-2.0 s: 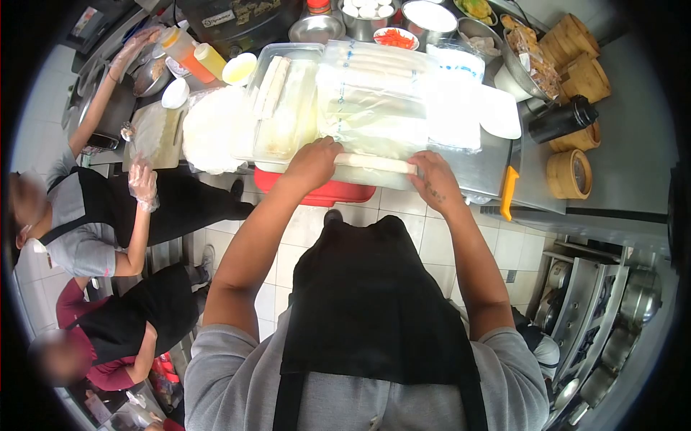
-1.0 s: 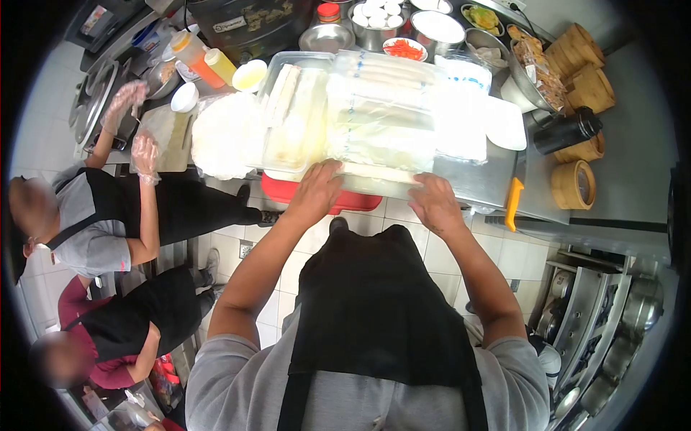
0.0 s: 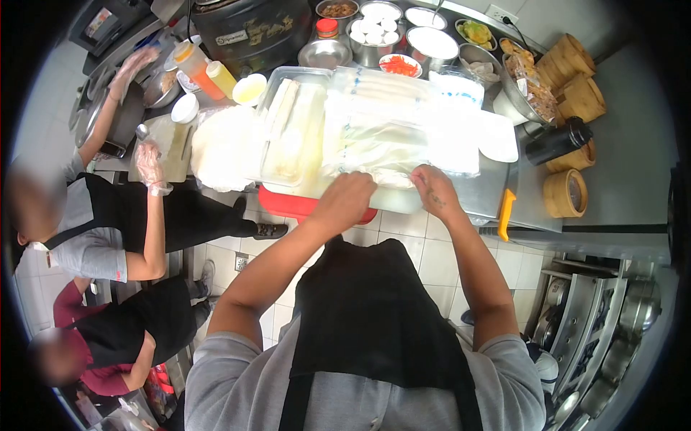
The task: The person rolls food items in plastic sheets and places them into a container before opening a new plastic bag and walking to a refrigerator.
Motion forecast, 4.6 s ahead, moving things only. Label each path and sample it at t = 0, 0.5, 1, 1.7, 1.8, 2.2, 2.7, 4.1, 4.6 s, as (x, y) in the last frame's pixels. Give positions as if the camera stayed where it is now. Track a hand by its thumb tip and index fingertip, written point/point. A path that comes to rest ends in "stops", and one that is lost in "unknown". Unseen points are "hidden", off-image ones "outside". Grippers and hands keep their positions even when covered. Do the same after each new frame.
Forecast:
clear plastic sheet with blue print: (380, 148) (377, 142) (377, 137) (379, 136) (378, 134) (392, 132) (383, 148) stops
left hand: (365, 189)/(369, 180) (369, 179)/(373, 167) (356, 176)/(356, 162) (357, 170)/(359, 160) (354, 169)/(356, 161) (357, 174)/(358, 164) (351, 178)/(350, 169) (370, 176)/(371, 166) (358, 176)/(358, 164)
right hand: (415, 175)/(419, 175) (418, 170)/(419, 164) (394, 181)/(391, 167) (394, 178)/(397, 163) (398, 173)/(402, 161) (398, 176)/(404, 168) (397, 182)/(399, 176) (401, 161)/(401, 152) (398, 182)/(401, 168)

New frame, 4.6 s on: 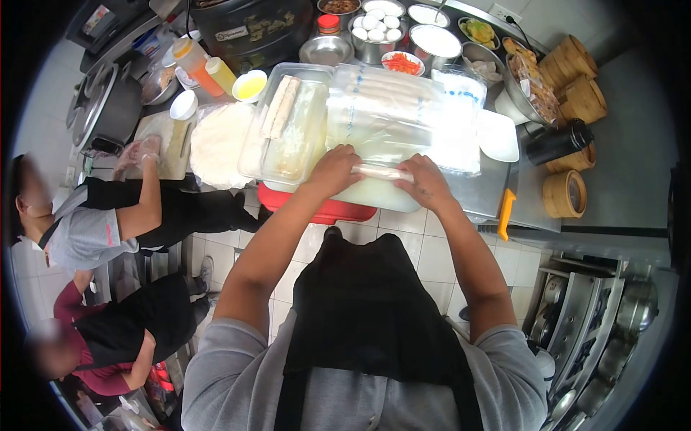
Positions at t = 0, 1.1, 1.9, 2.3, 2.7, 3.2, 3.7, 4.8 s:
pale spring roll: (286, 107) (286, 107) (288, 101) (288, 102) (289, 102) (284, 107) (285, 111) (384, 185)
left hand: (359, 175)/(359, 163) (347, 177)/(344, 162) (293, 105)/(284, 99) (291, 102)/(283, 99) (293, 104)/(286, 100) (290, 84)/(278, 92) (295, 90)/(292, 95) (354, 191)/(357, 179)
right hand: (400, 181)/(403, 167) (407, 184)/(407, 170) (413, 184)/(420, 162) (416, 181)/(422, 160) (414, 178)/(420, 159) (420, 185)/(428, 167) (416, 183)/(422, 163) (405, 197)/(404, 179)

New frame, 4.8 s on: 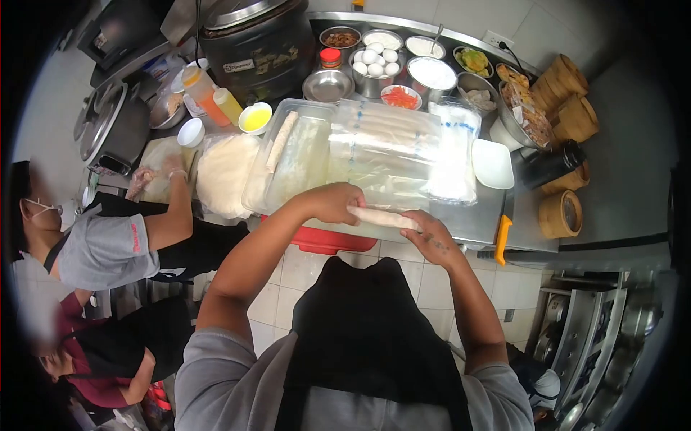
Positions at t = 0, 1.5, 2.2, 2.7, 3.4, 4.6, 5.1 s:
pale spring roll: (382, 203) (383, 208) (379, 207) (381, 211) (376, 218) (377, 227) (375, 229)
pale spring roll: (383, 218) (384, 196) (380, 199) (379, 202) (378, 209) (378, 219) (376, 222)
left hand: (355, 224)/(358, 212) (362, 209)/(373, 188) (355, 204)/(366, 193) (355, 210)/(363, 194) (354, 217)/(366, 197) (360, 227)/(366, 210) (355, 232)/(365, 215)
right hand: (403, 228)/(403, 212) (395, 214)/(397, 188) (402, 216)/(393, 196) (399, 220)/(391, 197) (399, 224)/(391, 201) (391, 236)/(387, 213) (390, 238)/(386, 216)

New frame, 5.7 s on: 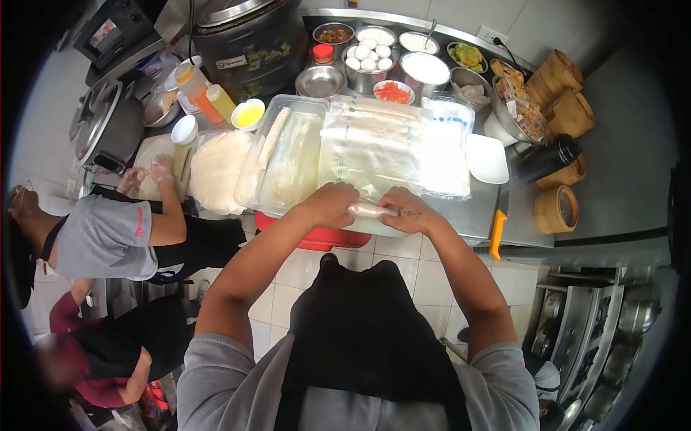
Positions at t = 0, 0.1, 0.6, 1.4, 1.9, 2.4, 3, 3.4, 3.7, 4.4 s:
clear plastic sheet with blue print: (370, 177) (370, 175) (374, 174) (379, 179) (372, 180) (372, 179) (365, 179) (356, 178) (359, 181) (370, 179)
left hand: (347, 213)/(352, 201) (348, 209)/(351, 199) (351, 206)/(356, 188) (367, 173)/(364, 185) (359, 196)/(358, 179) (350, 209)/(356, 188) (375, 182)/(370, 183) (375, 174)/(362, 178) (376, 179)/(360, 181) (379, 188)/(366, 183)
right hand: (383, 217)/(382, 206) (382, 213)/(383, 204) (387, 202)/(386, 191) (358, 204)/(359, 185) (381, 212)/(384, 189) (380, 214)/(378, 191) (347, 212)/(347, 191) (347, 208)/(343, 187) (352, 215)/(342, 192) (365, 217)/(366, 196)

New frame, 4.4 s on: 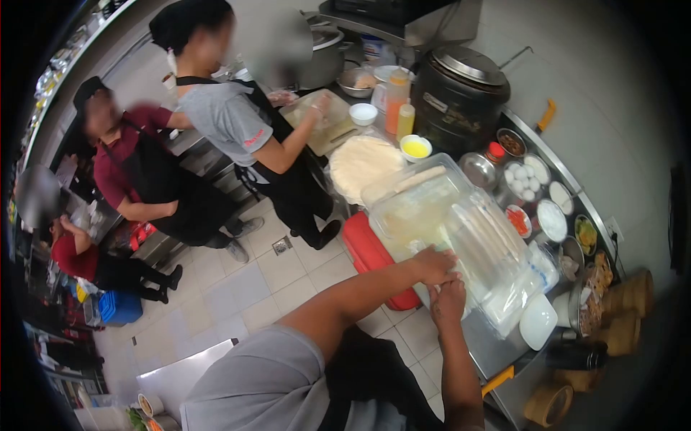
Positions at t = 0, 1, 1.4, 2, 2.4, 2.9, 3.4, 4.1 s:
pale spring roll: (419, 178) (420, 178) (420, 188) (412, 189) (422, 256) (437, 290) (455, 270) (454, 274)
left hand: (457, 274)/(451, 264) (419, 192)/(416, 176) (423, 187)/(421, 179) (414, 177)/(418, 187) (408, 261)/(412, 258) (424, 281)/(435, 277) (441, 255)/(449, 253) (441, 243)/(439, 244)
right hand: (431, 285)/(444, 272) (241, 248)/(267, 263) (280, 255)/(284, 237) (431, 292)/(434, 296) (412, 305)/(436, 277) (442, 307)/(453, 296) (464, 286)/(471, 277) (481, 295)/(481, 293)

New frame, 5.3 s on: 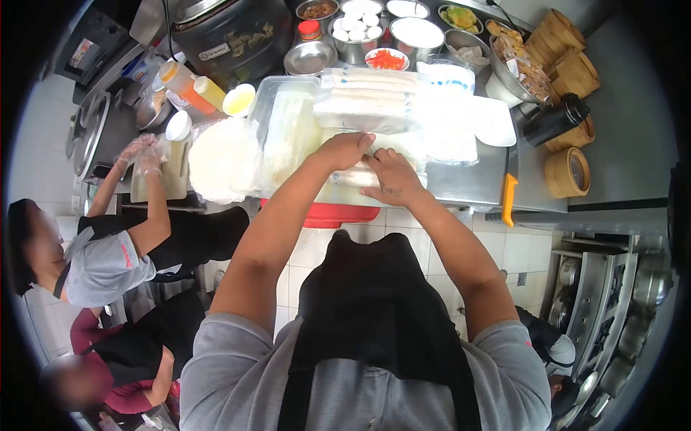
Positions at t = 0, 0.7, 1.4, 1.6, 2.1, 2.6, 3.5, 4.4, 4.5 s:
pale spring roll: hidden hidden (375, 183) (376, 184) (373, 199) (376, 200) hidden hidden hidden
pale spring roll: hidden hidden (376, 177) (376, 178) (373, 192) (376, 193) hidden hidden hidden
pale spring roll: hidden hidden (376, 167) (376, 169) (373, 183) (376, 185) (380, 163) hidden hidden
left hand: (375, 132)/(366, 134) (374, 131)/(364, 147) (345, 186)/(359, 158) (346, 190)/(358, 163) (342, 201)/(349, 173) (340, 203)/(351, 178) (350, 167)/(348, 155) (357, 136)/(355, 144) (358, 135)/(356, 145)
right hand: (366, 189)/(364, 157) (350, 190)/(349, 156) (396, 191)/(396, 161) (395, 194)/(395, 165) (400, 210)/(393, 179) (402, 208)/(395, 182) (399, 171)/(401, 162) (348, 182)/(352, 150) (349, 183)/(353, 153)

